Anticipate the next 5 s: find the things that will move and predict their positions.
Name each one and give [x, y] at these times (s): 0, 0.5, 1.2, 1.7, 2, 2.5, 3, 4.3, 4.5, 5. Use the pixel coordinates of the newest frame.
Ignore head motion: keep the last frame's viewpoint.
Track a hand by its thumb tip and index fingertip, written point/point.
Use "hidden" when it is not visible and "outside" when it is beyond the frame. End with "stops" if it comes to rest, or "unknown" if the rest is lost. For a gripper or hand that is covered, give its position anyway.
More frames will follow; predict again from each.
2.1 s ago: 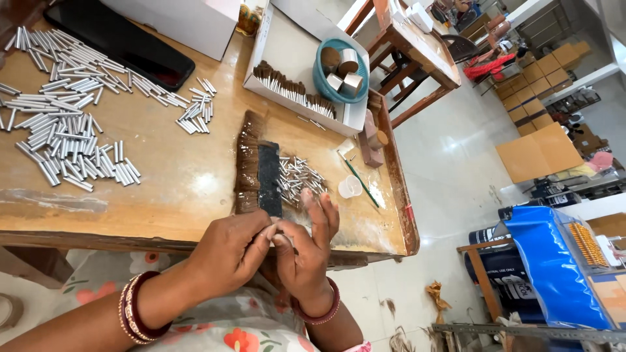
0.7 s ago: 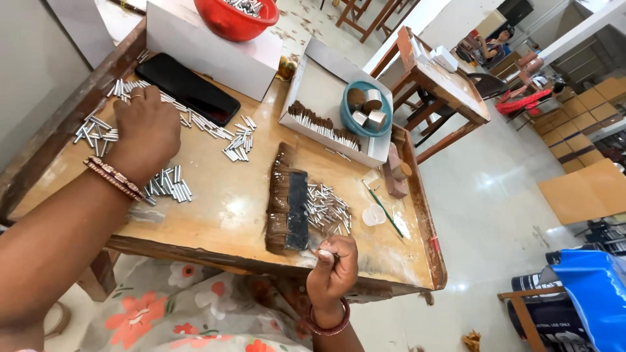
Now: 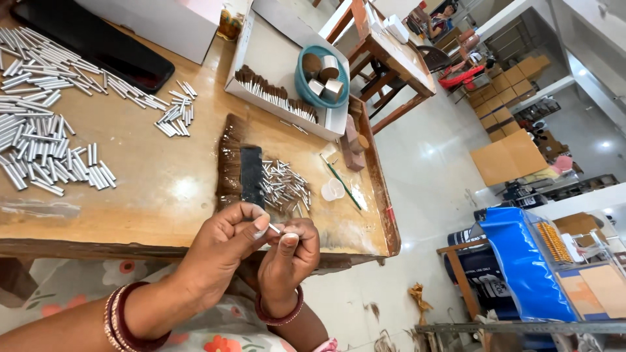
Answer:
small silver metal tube: [274, 229] [271, 238] [270, 247] [270, 227] hidden hidden hidden hidden hidden hidden
left hand: [262, 221]/[266, 222] [260, 231]/[265, 231] [258, 245]/[261, 247] [248, 240]/[248, 226] [233, 241]/[234, 179] [216, 210]/[203, 164] [213, 240]/[215, 211] [219, 220]/[217, 229] [244, 247]/[239, 251] [146, 151]/[149, 145]
right hand: [293, 238]/[287, 234] [279, 240]/[291, 239] [270, 249]/[278, 245] [276, 226]/[282, 224] [258, 229]/[262, 212] [251, 239]/[260, 227] [232, 230]/[234, 225] [266, 255]/[271, 239] [248, 261]/[253, 234] [277, 232]/[278, 226]

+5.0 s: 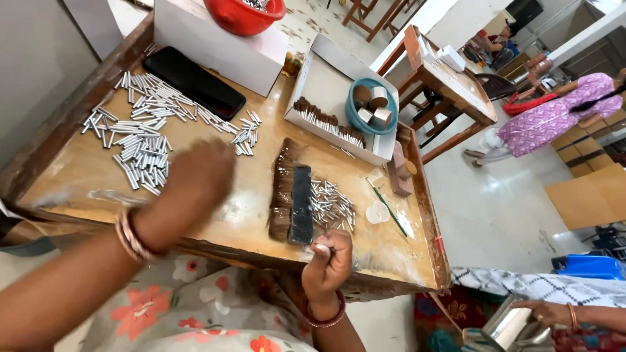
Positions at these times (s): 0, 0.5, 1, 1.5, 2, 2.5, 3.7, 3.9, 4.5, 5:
small silver metal tube: hidden hidden [316, 241] [315, 248] [313, 251] [314, 257] hidden hidden hidden hidden
tuft of brown bristles: [310, 247] [316, 247] [322, 247] [321, 253] [320, 258] hidden hidden hidden hidden hidden
left hand: [218, 168]/[220, 163] [149, 126]/[147, 120] [308, 232]/[310, 233] [302, 239]/[304, 240] [299, 246]/[303, 244] [303, 254]/[306, 253] [286, 248]/[291, 197] [284, 227]/[282, 189] [270, 245]/[268, 231] [298, 249]/[290, 252]
right hand: [321, 248]/[322, 243] [327, 245]/[328, 242] [332, 253]/[327, 251] [324, 255]/[329, 251] [312, 265]/[329, 257] [311, 258]/[322, 255] [297, 247]/[304, 236] [286, 247]/[296, 238] [278, 237]/[282, 231] [307, 253]/[311, 248]

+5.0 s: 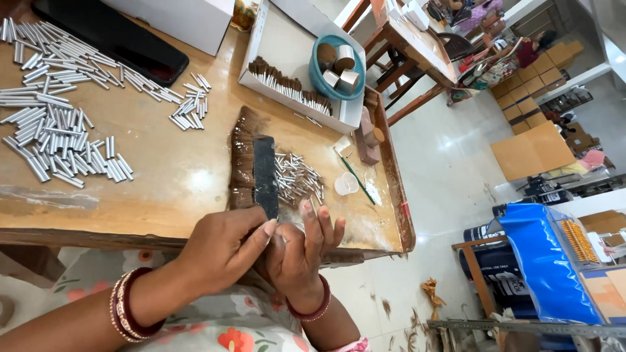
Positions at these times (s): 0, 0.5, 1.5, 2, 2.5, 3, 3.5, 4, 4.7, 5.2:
small silver metal tube: hidden hidden hidden [283, 216] [290, 225] [288, 232] [289, 241] [286, 245] hidden hidden
tuft of brown bristles: hidden [285, 230] [285, 228] [287, 230] [298, 230] [296, 238] hidden hidden hidden hidden
left hand: [268, 230]/[260, 233] [241, 216]/[239, 222] [89, 76]/[96, 77] [280, 205]/[283, 204] [277, 216]/[281, 217] [277, 228]/[280, 228] [279, 236]/[282, 239] [273, 241]/[276, 242] [243, 225]/[249, 175] [219, 203]/[198, 158]
right hand: [279, 232]/[282, 227] [297, 234]/[294, 233] [303, 228]/[303, 223] [300, 234]/[297, 229] [305, 236]/[305, 230] [289, 243]/[305, 236] [288, 239]/[297, 239] [286, 244]/[294, 245] [267, 222]/[273, 210] [242, 225]/[245, 219]

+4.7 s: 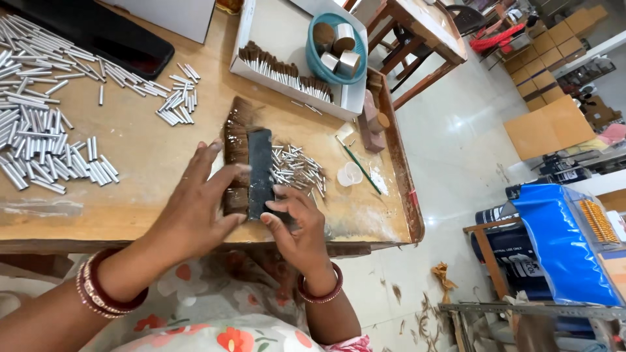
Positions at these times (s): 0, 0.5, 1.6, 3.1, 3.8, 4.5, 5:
small silver metal tube: hidden hidden hidden [285, 214] [281, 228] [283, 236] [285, 190]
tuft of brown bristles: hidden hidden [267, 225] [294, 219] hidden hidden hidden
left hand: [240, 219]/[243, 167] [211, 198]/[187, 152] [263, 226]/[253, 228] [273, 206]/[277, 208] [271, 225]/[276, 225] [270, 233]/[273, 237] [248, 217]/[234, 168]
right hand: [264, 215]/[270, 202] [238, 219]/[240, 213] [273, 225]/[279, 219] [303, 226]/[299, 221] [283, 233]/[293, 229] [283, 233]/[292, 233] [293, 200]/[300, 190]

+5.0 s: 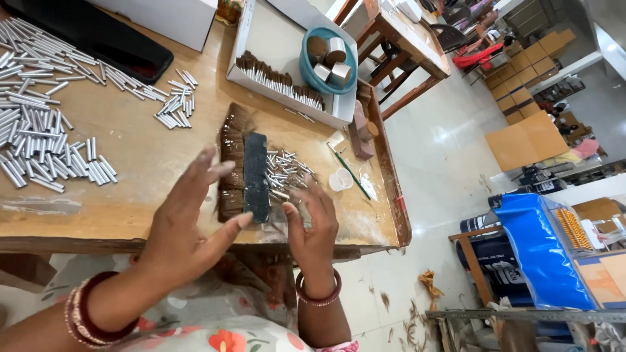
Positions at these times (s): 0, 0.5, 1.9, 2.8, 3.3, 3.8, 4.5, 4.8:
small silver metal tube: hidden hidden hidden hidden hidden [269, 213] [279, 231] [280, 236]
tuft of brown bristles: hidden hidden hidden hidden [271, 232] [276, 229] [285, 235] hidden
left hand: [244, 221]/[231, 172] [237, 206]/[223, 157] [260, 219]/[251, 225] [249, 228]/[240, 238] [49, 89]/[48, 82] [261, 208]/[262, 208] [266, 228]/[272, 226] [268, 232]/[271, 231]
right hand: [287, 205]/[294, 195] [254, 217]/[265, 208] [270, 222]/[276, 214] [252, 233]/[259, 229] [287, 229]/[289, 223] [288, 231]/[285, 227] [286, 235]/[298, 233] [283, 243]/[299, 235]

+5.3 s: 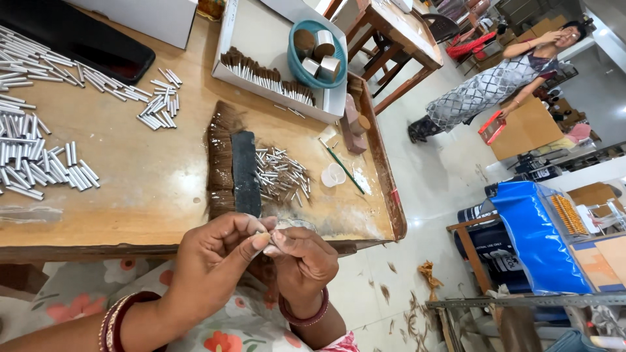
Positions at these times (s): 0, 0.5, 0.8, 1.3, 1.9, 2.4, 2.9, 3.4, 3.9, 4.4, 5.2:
small silver metal tube: hidden hidden hidden hidden hidden hidden hidden hidden hidden [266, 224] [265, 237]
tuft of brown bristles: hidden hidden hidden hidden hidden [258, 226] [264, 227] [269, 228] [261, 225] [273, 229] [272, 242]
left hand: [260, 239]/[263, 240] [254, 245]/[257, 248] [251, 236]/[250, 222] [242, 210]/[226, 163] [219, 227]/[215, 207] [234, 224]/[227, 213] [252, 227]/[242, 235] [56, 98]/[57, 91] [234, 197]/[236, 194] [251, 217]/[256, 217] [248, 236]/[255, 237]
right hand: [271, 241]/[278, 239] [269, 245]/[276, 247] [269, 230]/[275, 231] [248, 221]/[256, 210] [229, 218]/[230, 211] [261, 226]/[266, 216] [255, 230]/[261, 226] [282, 224]/[285, 220] [273, 227]/[273, 224] [280, 232]/[280, 227] [270, 241]/[279, 237]

